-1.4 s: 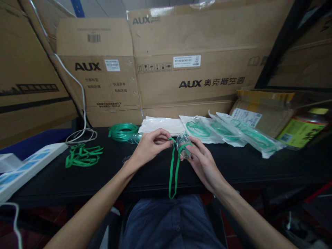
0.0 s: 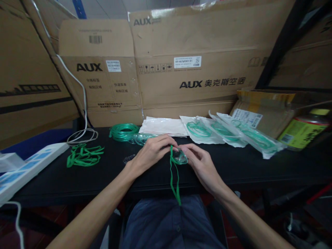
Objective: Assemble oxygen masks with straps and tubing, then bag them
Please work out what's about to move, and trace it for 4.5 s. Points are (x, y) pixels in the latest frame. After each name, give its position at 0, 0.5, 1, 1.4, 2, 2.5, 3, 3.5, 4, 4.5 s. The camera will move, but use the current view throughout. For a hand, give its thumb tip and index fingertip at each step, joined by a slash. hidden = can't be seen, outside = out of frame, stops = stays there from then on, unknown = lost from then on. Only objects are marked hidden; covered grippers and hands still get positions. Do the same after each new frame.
clear oxygen mask: (180, 156) (184, 153) (186, 153) (177, 160) (171, 155) (166, 149) (167, 148) (174, 148) (181, 146) (183, 145)
green elastic strap: (175, 176) (167, 158) (167, 154) (166, 176) (161, 169) (165, 159) (166, 161) (168, 157) (175, 156) (173, 160)
left hand: (172, 147)/(177, 149) (170, 136)/(170, 139) (153, 152)/(173, 133) (182, 157)/(186, 146) (173, 158)/(178, 151) (168, 152)/(173, 145) (170, 152)/(174, 146) (176, 144)/(175, 144) (176, 152)/(185, 150) (182, 155)/(182, 139)
right hand: (182, 149)/(179, 149) (188, 146)/(187, 149) (189, 145)/(190, 148) (181, 151)/(180, 154) (182, 152)/(181, 156) (193, 145)/(193, 147) (194, 146)/(193, 147) (178, 150)/(172, 151) (187, 144)/(186, 144) (183, 148)/(186, 133)

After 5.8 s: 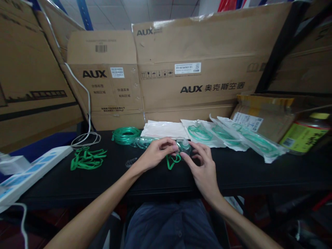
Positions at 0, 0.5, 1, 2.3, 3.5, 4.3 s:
clear oxygen mask: (183, 147) (186, 148) (186, 151) (187, 149) (189, 148) (190, 154)
green elastic strap: (173, 160) (173, 158) (175, 154) (177, 147) (178, 148) (176, 152)
coil of green tubing: hidden hidden hidden (127, 133) (119, 100) (135, 95)
left hand: (178, 148)/(176, 150) (178, 149)/(175, 148) (177, 167)/(178, 164) (129, 131)/(131, 132) (116, 94)/(113, 95) (136, 84)/(132, 87)
right hand: (183, 154)/(187, 142) (180, 156)/(185, 145) (181, 158)/(186, 146) (189, 145)/(188, 143) (189, 146)/(188, 145) (187, 149)/(185, 144)

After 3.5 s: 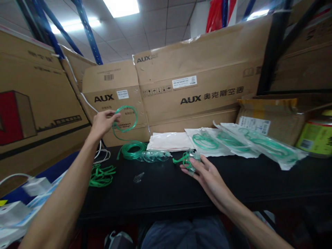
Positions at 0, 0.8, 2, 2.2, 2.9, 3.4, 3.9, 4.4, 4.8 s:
clear oxygen mask: (192, 160) (194, 166) (191, 177) (194, 178) (208, 173) (201, 188) (247, 160) (191, 164) (188, 167)
green elastic strap: (182, 161) (180, 165) (168, 185) (171, 189) (185, 188) (190, 193) (233, 166) (206, 158) (193, 155)
coil of green tubing: (125, 119) (138, 113) (108, 29) (143, 39) (178, 171) (173, 182) (171, 183) (171, 182) (178, 188)
left hand: (122, 115)/(119, 115) (138, 105)/(136, 107) (86, 7)/(94, 12) (121, 19)/(130, 26) (168, 178)/(174, 172) (188, 208)/(187, 188) (172, 212)/(177, 191) (162, 200)/(172, 197) (159, 196)/(173, 203)
right hand: (192, 158)/(191, 157) (191, 162)/(188, 156) (178, 175)/(181, 174) (182, 168)/(180, 161) (194, 166)/(193, 165) (195, 196)/(190, 191) (232, 164)/(225, 152) (188, 170)/(184, 165) (187, 172)/(178, 165)

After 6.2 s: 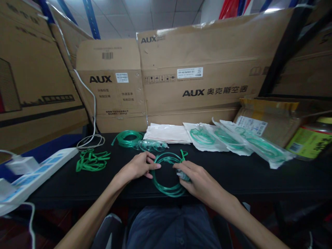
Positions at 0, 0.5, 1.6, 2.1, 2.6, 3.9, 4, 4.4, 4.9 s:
clear oxygen mask: (184, 175) (182, 172) (202, 146) (172, 159) (173, 161) (176, 163) (176, 163) (176, 163) (173, 157)
green elastic strap: (183, 156) (185, 156) (197, 160) (186, 176) (181, 168) (177, 171) (177, 171) (177, 173) (196, 174)
left hand: (163, 166)/(155, 160) (161, 159)/(161, 158) (167, 165)/(173, 161) (166, 165)/(172, 167) (159, 156)/(165, 153) (162, 161)/(164, 163) (162, 160)/(164, 162) (161, 161)/(165, 167) (160, 154)/(161, 164)
right hand: (182, 178)/(172, 170) (177, 180)/(174, 168) (198, 149)/(196, 148) (166, 161)/(162, 156) (170, 155)/(171, 161) (168, 161)/(171, 167) (168, 161)/(171, 167) (167, 161)/(170, 167) (173, 157)/(177, 166)

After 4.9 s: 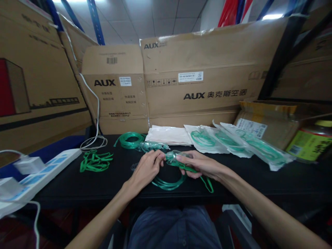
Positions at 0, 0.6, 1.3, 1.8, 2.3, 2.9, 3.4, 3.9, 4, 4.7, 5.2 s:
clear oxygen mask: (175, 158) (175, 157) (172, 148) (179, 147) (188, 148) (211, 152) (212, 150) (222, 162) (221, 163) (208, 168) (207, 169)
green elastic strap: (197, 174) (184, 165) (186, 156) (198, 167) (195, 150) (218, 179) (220, 179) (238, 199) (237, 201) (227, 207) (227, 209)
coil of green tubing: (169, 175) (172, 175) (177, 172) (180, 173) (187, 177) (207, 173) (208, 175) (224, 197) (224, 201) (213, 209) (212, 210)
white and clear packaging bag: hidden hidden hidden hidden hidden (168, 133) (170, 133) (175, 146) (175, 147) (177, 147) (178, 148)
left hand: (162, 155)/(163, 165) (166, 163)/(163, 159) (169, 156)/(168, 158) (175, 152)/(174, 149) (185, 151)/(175, 157) (186, 141)/(182, 138) (177, 129)/(177, 129) (159, 162)/(174, 164) (165, 166)/(177, 165) unknown
right hand: (176, 157)/(179, 167) (187, 168)/(187, 172) (191, 156)/(188, 151) (181, 151)/(184, 156) (185, 148)/(184, 149) (210, 148)/(207, 149) (211, 148)/(207, 149) (222, 159)/(215, 160) (221, 161)/(213, 162) (207, 169)/(200, 168) (206, 170)/(199, 168)

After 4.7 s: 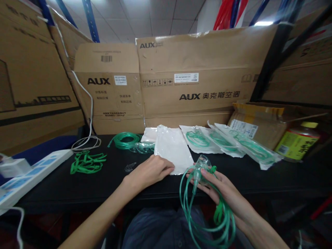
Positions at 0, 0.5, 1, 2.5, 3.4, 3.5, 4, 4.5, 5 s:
clear oxygen mask: (201, 168) (200, 169) (198, 170) (177, 161) (176, 150) (176, 148) (172, 154) (179, 145) (196, 128)
green elastic strap: (219, 207) (219, 208) (218, 209) (191, 193) (186, 175) (186, 171) (187, 164) (193, 163) hidden
coil of green tubing: (206, 209) (205, 210) (204, 210) (171, 195) (173, 178) (173, 174) (178, 180) (179, 155) (195, 132)
white and clear packaging bag: (172, 148) (173, 148) (173, 149) (174, 147) (176, 147) (175, 144) (167, 148) (179, 150) (197, 135)
right hand: (201, 169)/(194, 168) (200, 170)/(193, 168) (197, 173)/(190, 169) (178, 167)/(176, 159) (181, 162)/(179, 158) (181, 158)/(181, 153) (184, 172)/(179, 167) (185, 166)/(189, 155) (200, 135)/(204, 131)

